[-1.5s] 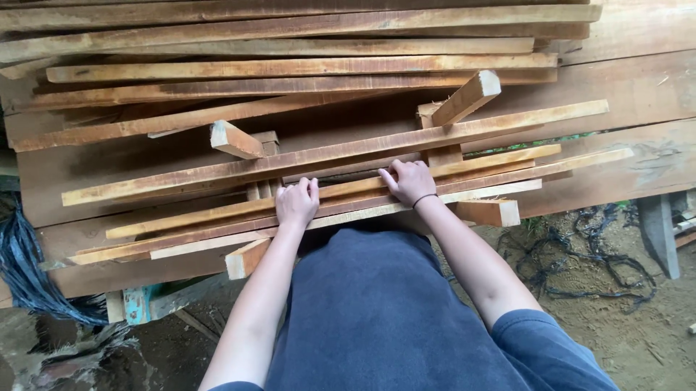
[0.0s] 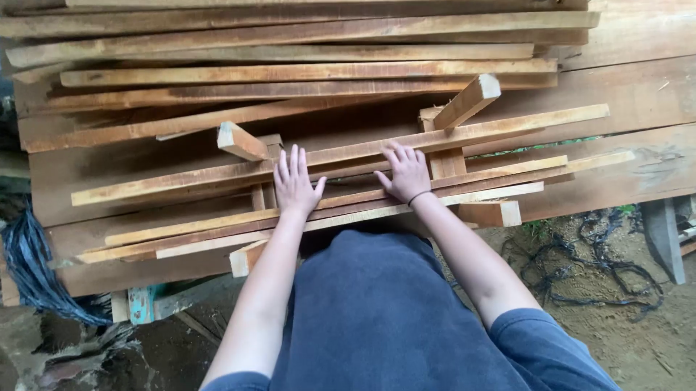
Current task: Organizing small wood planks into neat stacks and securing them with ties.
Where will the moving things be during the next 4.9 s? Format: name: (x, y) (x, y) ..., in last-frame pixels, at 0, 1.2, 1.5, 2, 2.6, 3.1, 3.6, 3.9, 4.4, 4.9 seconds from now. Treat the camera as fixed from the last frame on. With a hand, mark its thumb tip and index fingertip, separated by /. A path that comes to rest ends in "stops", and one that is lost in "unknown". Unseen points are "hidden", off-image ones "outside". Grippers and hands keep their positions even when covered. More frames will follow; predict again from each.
long tan wood plank: (343, 155) (346, 184) (348, 187) (346, 187) (347, 190) (347, 190) (347, 190) (347, 190) hidden hidden
short orange wood plank: hidden (332, 156) (332, 156) (332, 156) (332, 156) (335, 178) (335, 180) stops
left hand: (323, 179)/(302, 150) (314, 175)/(306, 188) (314, 181)/(309, 194) (311, 176)/(306, 186) (306, 172)/(301, 183) (322, 172)/(306, 165) (317, 168)/(306, 182) (312, 170)/(308, 184) (310, 173)/(306, 185) (313, 177)/(310, 189)
right hand: (377, 173)/(383, 150) (377, 166)/(392, 173) (378, 171)/(390, 178) (375, 169)/(389, 171) (378, 162)/(390, 175) (379, 161)/(389, 147) (377, 163)/(394, 166) (378, 164)/(393, 167) (379, 164)/(398, 169) (376, 173)/(388, 168)

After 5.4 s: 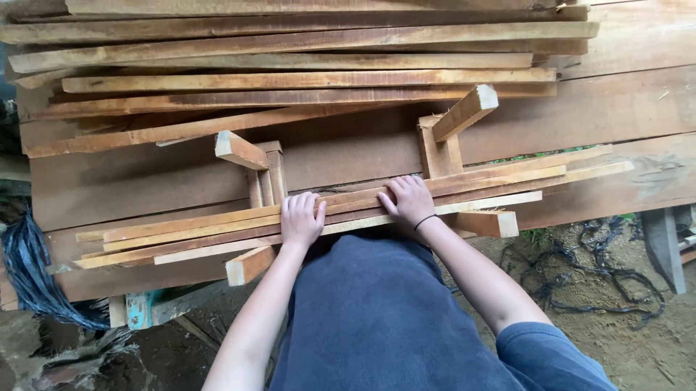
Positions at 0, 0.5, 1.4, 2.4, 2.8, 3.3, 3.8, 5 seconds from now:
short pale wood plank: (350, 225) (350, 225) (355, 223) (349, 224) (353, 211) (347, 173) (350, 167) (349, 160)
long pointed reddish wood plank: (350, 216) (350, 216) (354, 215) (346, 215) (347, 202) hidden hidden (341, 170)
thin pointed orange wood plank: hidden hidden hidden hidden hidden (343, 188) (347, 183) (351, 203)
left hand: (326, 203)/(319, 197) (327, 202)/(318, 195) (324, 200)/(315, 195) (314, 229)/(313, 240) (308, 196)/(315, 210) (299, 162)/(310, 188) (303, 160)/(315, 183) (329, 217)/(327, 200)
right hand: (381, 194)/(385, 185) (379, 194)/(385, 183) (374, 212)/(377, 183) (370, 215)/(363, 184) (372, 223)/(372, 175) (366, 183)/(365, 169) (382, 192)/(369, 160) (384, 203)/(386, 189)

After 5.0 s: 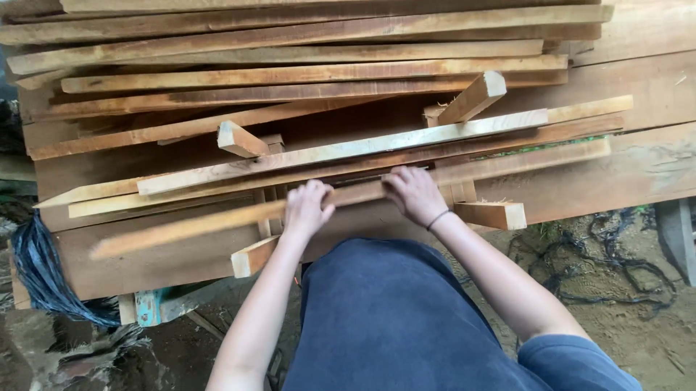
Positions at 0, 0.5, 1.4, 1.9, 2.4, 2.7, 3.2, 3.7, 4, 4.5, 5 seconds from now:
thin pointed orange wood plank: (353, 194) (353, 197) (359, 221) stops
long brown wood plank: (348, 166) (348, 166) (348, 166) (352, 165) (351, 177) (357, 203) (354, 202) (357, 211) stops
short tan wood plank with gray stain: hidden hidden hidden hidden hidden (341, 172) (341, 172) (341, 172) (341, 172) (342, 174) (343, 197)
left hand: (331, 209)/(330, 192) (332, 208)/(324, 197) (330, 215)/(327, 223) (319, 198)/(312, 171) (314, 195)/(310, 180) (330, 209)/(318, 204) (333, 208)/(321, 202) (326, 200)/(321, 215) (326, 200)/(325, 181) (315, 193)/(313, 174) (325, 207)/(318, 192)
right hand: (387, 194)/(388, 179) (393, 197)/(395, 183) (392, 218)/(399, 209) (396, 175)/(403, 150) (400, 178)/(408, 159) (394, 197)/(403, 185) (393, 196)/(400, 183) (389, 196)/(405, 203) (394, 191)/(395, 174) (400, 175)/(402, 156) (401, 188)/(401, 175)

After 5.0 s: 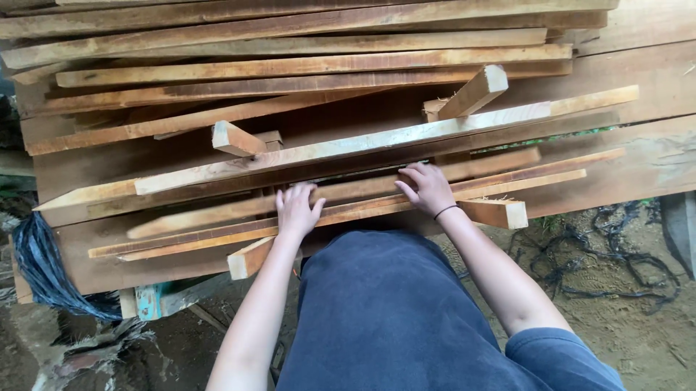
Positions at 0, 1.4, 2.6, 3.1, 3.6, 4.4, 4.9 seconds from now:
short pale wood plank: (347, 147) (347, 147) (347, 147) (347, 147) (347, 147) (368, 215) (364, 215)
long tan wood plank: hidden hidden (360, 171) (363, 177) (358, 195) (361, 186) (361, 186)
left hand: (322, 203)/(315, 187) (313, 179)/(310, 192) (321, 173)/(310, 180) (326, 186)/(310, 178) (325, 193)/(315, 195) (320, 240)/(317, 221) (327, 231)/(327, 219)
right hand: (398, 183)/(399, 170) (400, 177)/(404, 176) (390, 177)/(400, 157) (389, 178)/(401, 163) (386, 186)/(398, 180) (416, 216)/(420, 198) (413, 214)/(410, 202)

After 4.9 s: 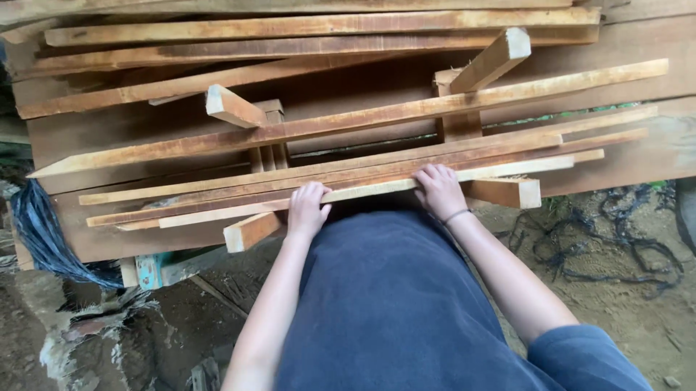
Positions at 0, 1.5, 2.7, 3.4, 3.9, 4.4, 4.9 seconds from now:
long pointed reddish wood plank: (350, 122) (365, 192) (366, 177) stops
yellowish wood plank with reddish side: hidden (347, 117) (347, 117) (353, 168) (357, 189) (352, 167) (352, 172)
left hand: (329, 206)/(330, 194) (317, 213)/(320, 195) (339, 190)/(330, 173) (311, 190)/(310, 173) (322, 206)/(325, 191) (324, 172)/(323, 167) (326, 170)/(317, 166)
right hand: (418, 191)/(416, 178) (419, 190)/(417, 176) (404, 182)/(408, 159) (410, 177)/(412, 151) (421, 188)/(416, 172) (414, 164)/(414, 151) (405, 157)/(410, 152)

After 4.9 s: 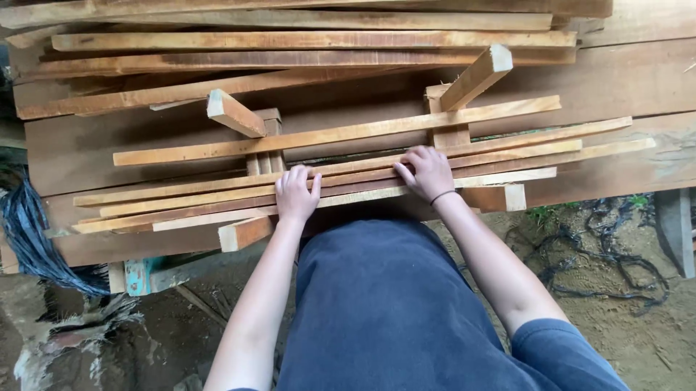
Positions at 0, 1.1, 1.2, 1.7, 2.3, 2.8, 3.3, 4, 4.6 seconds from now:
short pale wood plank: (357, 197) (357, 197) (357, 197) (357, 197) (357, 197) (357, 199) (358, 193) (357, 202) (353, 159)
long pointed reddish wood plank: (359, 187) (359, 187) (359, 187) (359, 187) (359, 187) (355, 191) (356, 184) (355, 193) (351, 150)
yellowish wood plank with reddish side: (345, 179) (345, 179) (345, 179) (345, 179) (345, 179) (345, 184) (346, 178) (345, 187) (341, 144)
short orange wood plank: (339, 133) (343, 134) (346, 144) (342, 145) (345, 161) (342, 167) (340, 159) (338, 165) (336, 126)
left hand: (321, 176)/(312, 172) (329, 153)/(309, 141) (323, 148)/(310, 159) (324, 154)/(312, 156) (322, 173)/(316, 169) (336, 210)/(313, 166) (333, 206)/(318, 158) (322, 188)/(320, 202) (325, 161)/(325, 174)
right hand: (397, 166)/(402, 161) (379, 142)/(397, 136) (380, 141)/(397, 147) (382, 151)/(391, 141) (384, 173)/(394, 154) (397, 201)/(392, 155) (398, 197)/(395, 149) (399, 205)/(391, 161) (404, 160)/(387, 114)

